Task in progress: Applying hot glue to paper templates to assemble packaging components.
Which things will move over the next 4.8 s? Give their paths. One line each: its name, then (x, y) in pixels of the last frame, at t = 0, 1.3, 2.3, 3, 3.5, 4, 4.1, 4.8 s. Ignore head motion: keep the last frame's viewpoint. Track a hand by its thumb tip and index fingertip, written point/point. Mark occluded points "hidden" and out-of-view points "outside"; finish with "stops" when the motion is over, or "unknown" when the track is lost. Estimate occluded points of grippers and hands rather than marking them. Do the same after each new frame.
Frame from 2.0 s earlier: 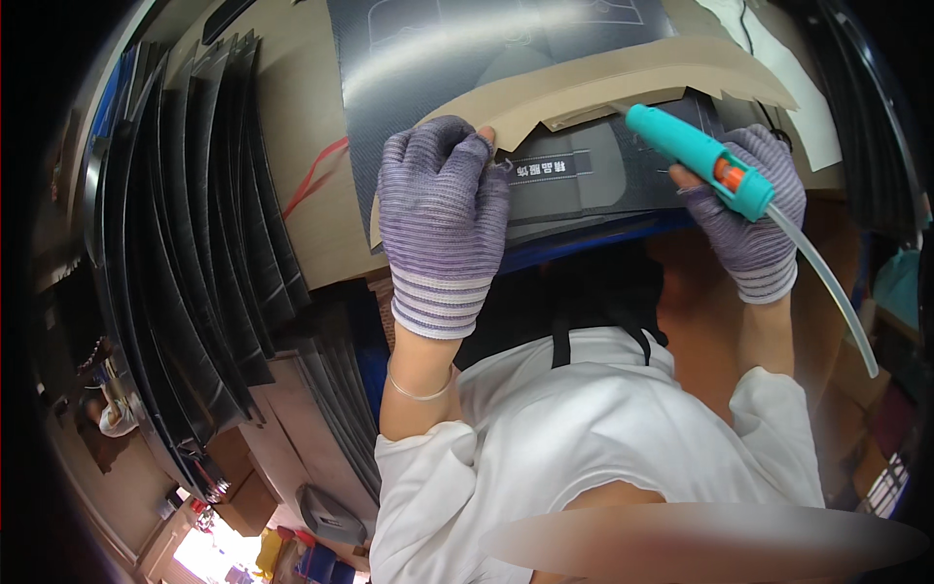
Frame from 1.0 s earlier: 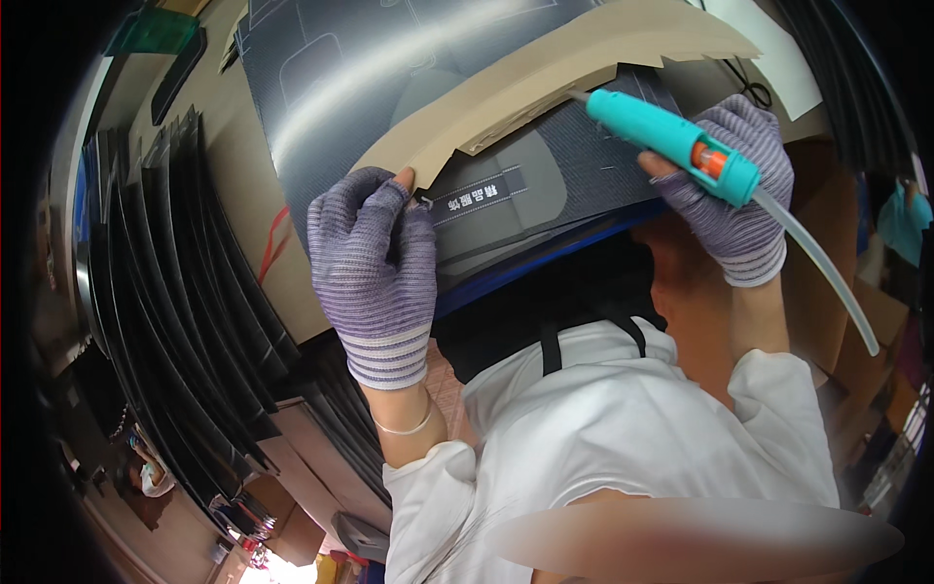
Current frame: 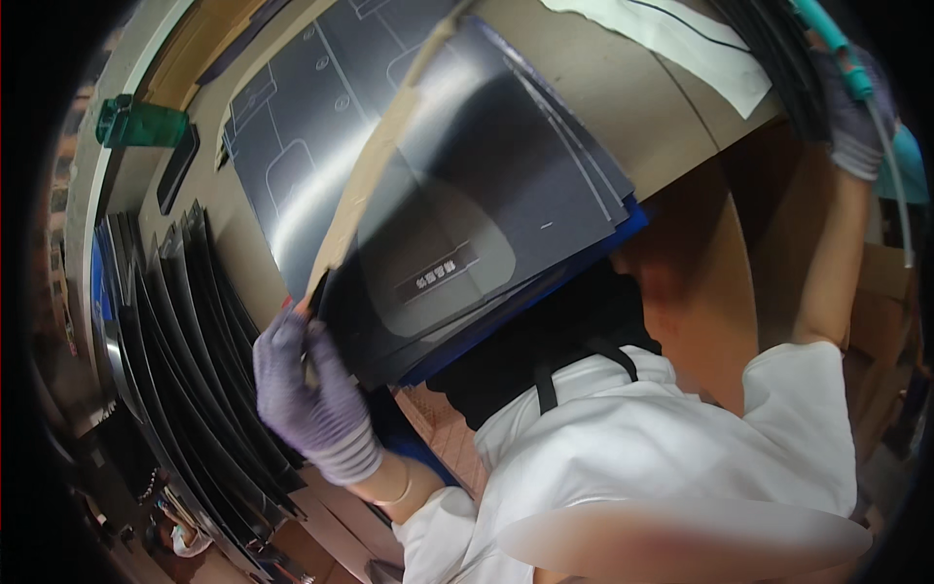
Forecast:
teal hot glue gun: (829, 36) (670, 42) stops
black paper collar strip with tan back: (374, 161) (471, 227) (466, 310) (462, 310) (441, 323) (430, 347) (430, 336) (470, 309)
left hand: (313, 328)/(303, 305) (405, 298)/(380, 264) (419, 350)/(397, 332) (407, 357)/(406, 324) (398, 353)/(399, 326) (404, 345)/(401, 337) (405, 353)/(398, 325) (431, 360)/(413, 319)
right hand: (823, 46)/(829, 33) (579, 180)/(559, 149) (554, 260)/(538, 265) (558, 267)/(517, 264) (481, 308)/(460, 303) (434, 333)/(411, 337) (455, 320)/(427, 323) (553, 279)/(531, 276)

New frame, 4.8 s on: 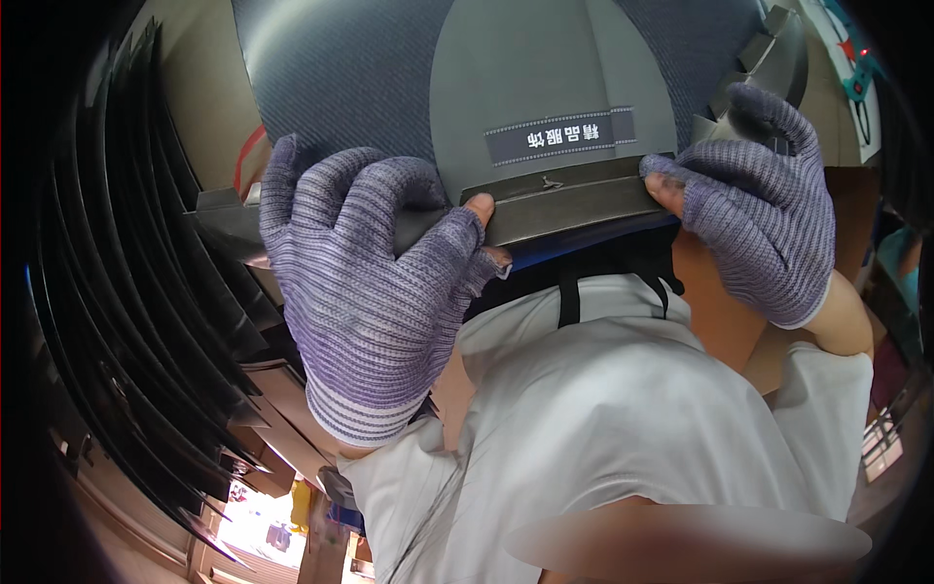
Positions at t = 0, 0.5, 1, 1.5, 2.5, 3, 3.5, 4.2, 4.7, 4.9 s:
black paper collar strip with tan back: (566, 206) (563, 211) (543, 210) (581, 207) (577, 214) (576, 216) (578, 226) (597, 229) (582, 222) (583, 220)
navy jacket-print paper sheet: (533, 29) (533, 29) (533, 29) (533, 29) (534, 19) (537, 39) (537, 52) outside stops
left hand: (477, 264)/(472, 197) (494, 275)/(473, 200) (478, 267)/(456, 211) (408, 269)/(412, 213) (406, 264)/(416, 204) (382, 267)/(410, 214) (390, 230)/(408, 178) (437, 135)/(367, 68) (456, 87)/(413, 59) (470, 82)/(420, 59)
right hand: (676, 205)/(668, 196) (667, 207)/(656, 197) (647, 228)/(621, 210) (773, 162)/(738, 110) (732, 199)/(704, 135) (732, 193)/(708, 139) (741, 172)/(717, 158) (663, 102)/(669, 11) (617, 64)/(602, 21) (525, 0)/outside

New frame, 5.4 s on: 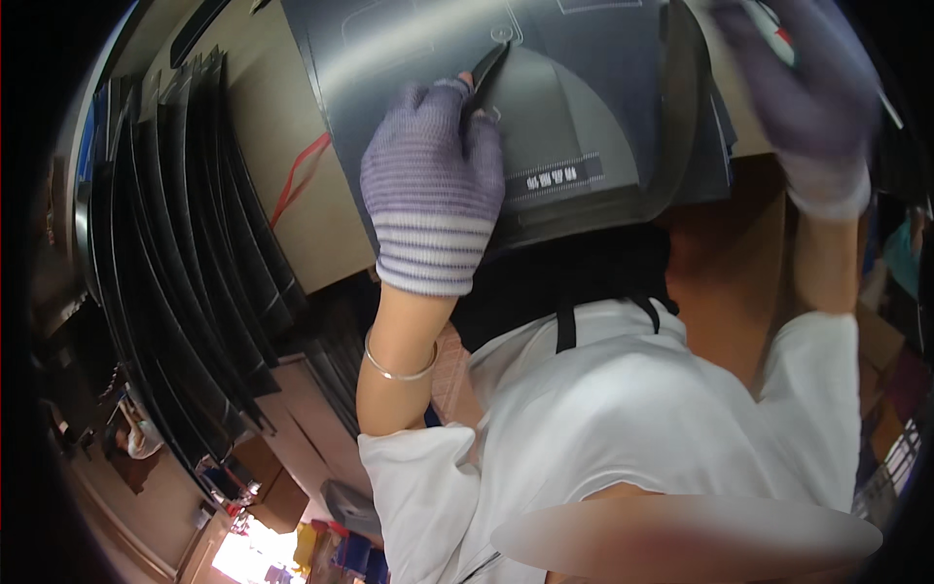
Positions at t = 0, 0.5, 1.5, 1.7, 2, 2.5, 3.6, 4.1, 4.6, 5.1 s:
teal hot glue gun: (802, 30) (802, 30) (718, 68) (679, 89) (601, 207) (589, 201) (616, 85) (628, 70) (612, 57) (635, 47)
black paper collar strip with tan back: (572, 219) (594, 203) (574, 231) (566, 231) (520, 250) (527, 249) (566, 234) (575, 233) (574, 231) (577, 238)
left hand: (481, 118)/(465, 87) (502, 112)/(499, 57) (419, 138)/(381, 93) (408, 144)/(367, 106) (401, 136)/(358, 97) (405, 127)/(365, 92) (424, 132)/(390, 92) (423, 136)/(396, 93) (421, 138)/(393, 95) (440, 146)/(401, 103)
right hand: (726, 5)/outside (614, 100)/(591, 50) unknown

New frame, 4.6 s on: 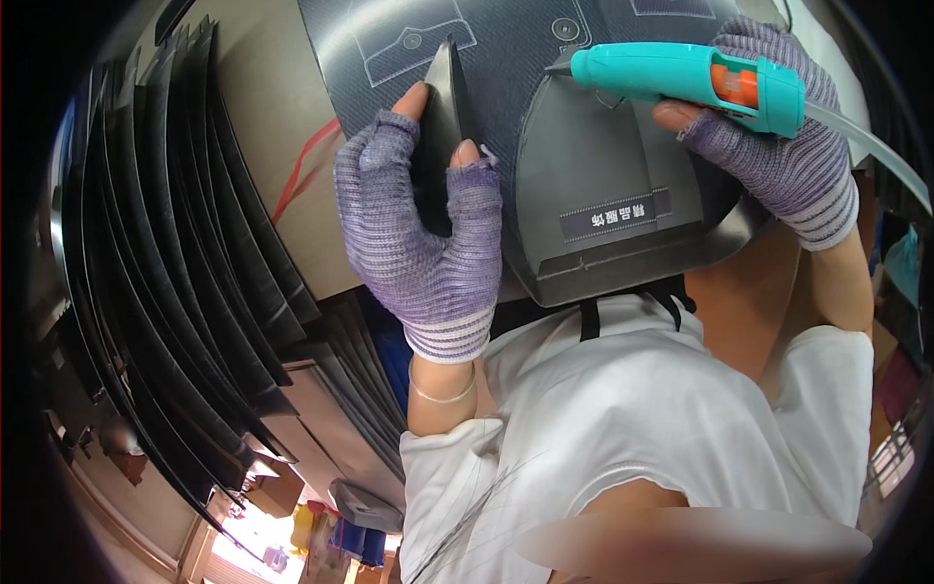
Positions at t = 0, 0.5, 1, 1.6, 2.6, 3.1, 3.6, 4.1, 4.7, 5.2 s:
teal hot glue gun: (690, 82) (705, 67) (703, 66) (712, 70) (700, 50) (642, 63) (764, 77) (766, 102) (690, 52) (696, 52)
left hand: (442, 147)/(409, 93) (464, 156)/(418, 103) (464, 158)/(419, 104) (464, 157)/(419, 104) (464, 170)/(410, 148) (439, 182)/(401, 171) (483, 167)/(447, 119) (513, 140)/(502, 95) (524, 156)/(522, 111) (530, 157)/(521, 119)
right hand: (653, 138)/(674, 89) (673, 118)/(697, 72) (669, 110)/(707, 78) (675, 120)/(706, 79) (668, 104)/(698, 60) (612, 165)/(621, 93) (697, 122)/(753, 104) (741, 136)/(755, 99) (675, 100)/(704, 65) (667, 102)/(731, 78)

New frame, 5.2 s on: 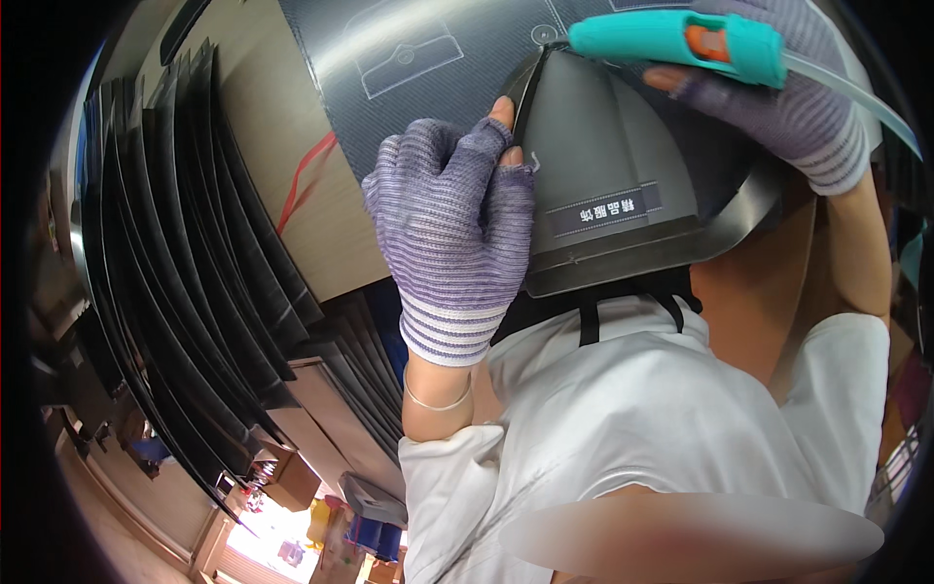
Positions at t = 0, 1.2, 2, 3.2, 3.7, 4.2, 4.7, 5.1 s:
teal hot glue gun: (679, 41) (776, 121) (792, 138) (799, 197) (679, 9) (851, 80) outside (832, 45)
left hand: (512, 161)/(500, 124) (507, 159)/(493, 129) (507, 151)/(499, 103) (508, 153)/(495, 113) (511, 169)/(502, 117) (500, 171)/(496, 114) (488, 162)/(486, 108) (488, 154)/(483, 101)
right hand: (651, 97)/(719, 66) (740, 146)/(741, 93) (780, 172)/(778, 111) (784, 197)/(812, 149) (689, 82)/(704, 15) (830, 117)/(830, 77) outside (805, 228)/(808, 196)

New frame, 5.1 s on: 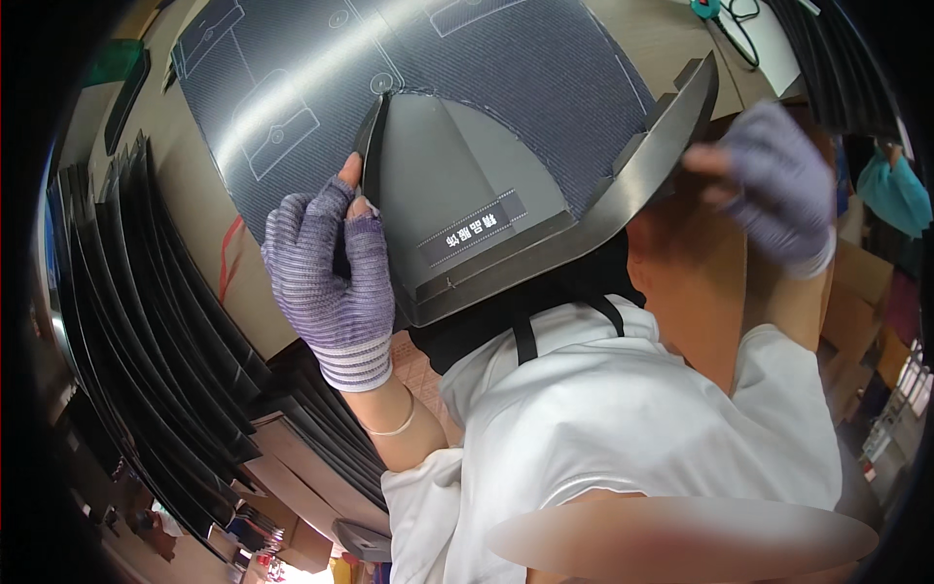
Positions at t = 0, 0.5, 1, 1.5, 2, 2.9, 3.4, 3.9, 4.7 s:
left hand: (367, 207)/(350, 163) (378, 209)/(361, 167) (366, 202)/(355, 161) (389, 202)/(370, 159) (390, 204)/(381, 158) (395, 208)/(382, 157) (398, 207)/(385, 156) stops
right hand: (709, 189)/(696, 154) (559, 157)/(520, 105) (557, 154)/(490, 102) (459, 108)/(465, 73) (448, 106)/(441, 76) (452, 98)/(431, 77) (449, 110)/(429, 78) (467, 87)/(456, 62) (495, 120)/(476, 89)

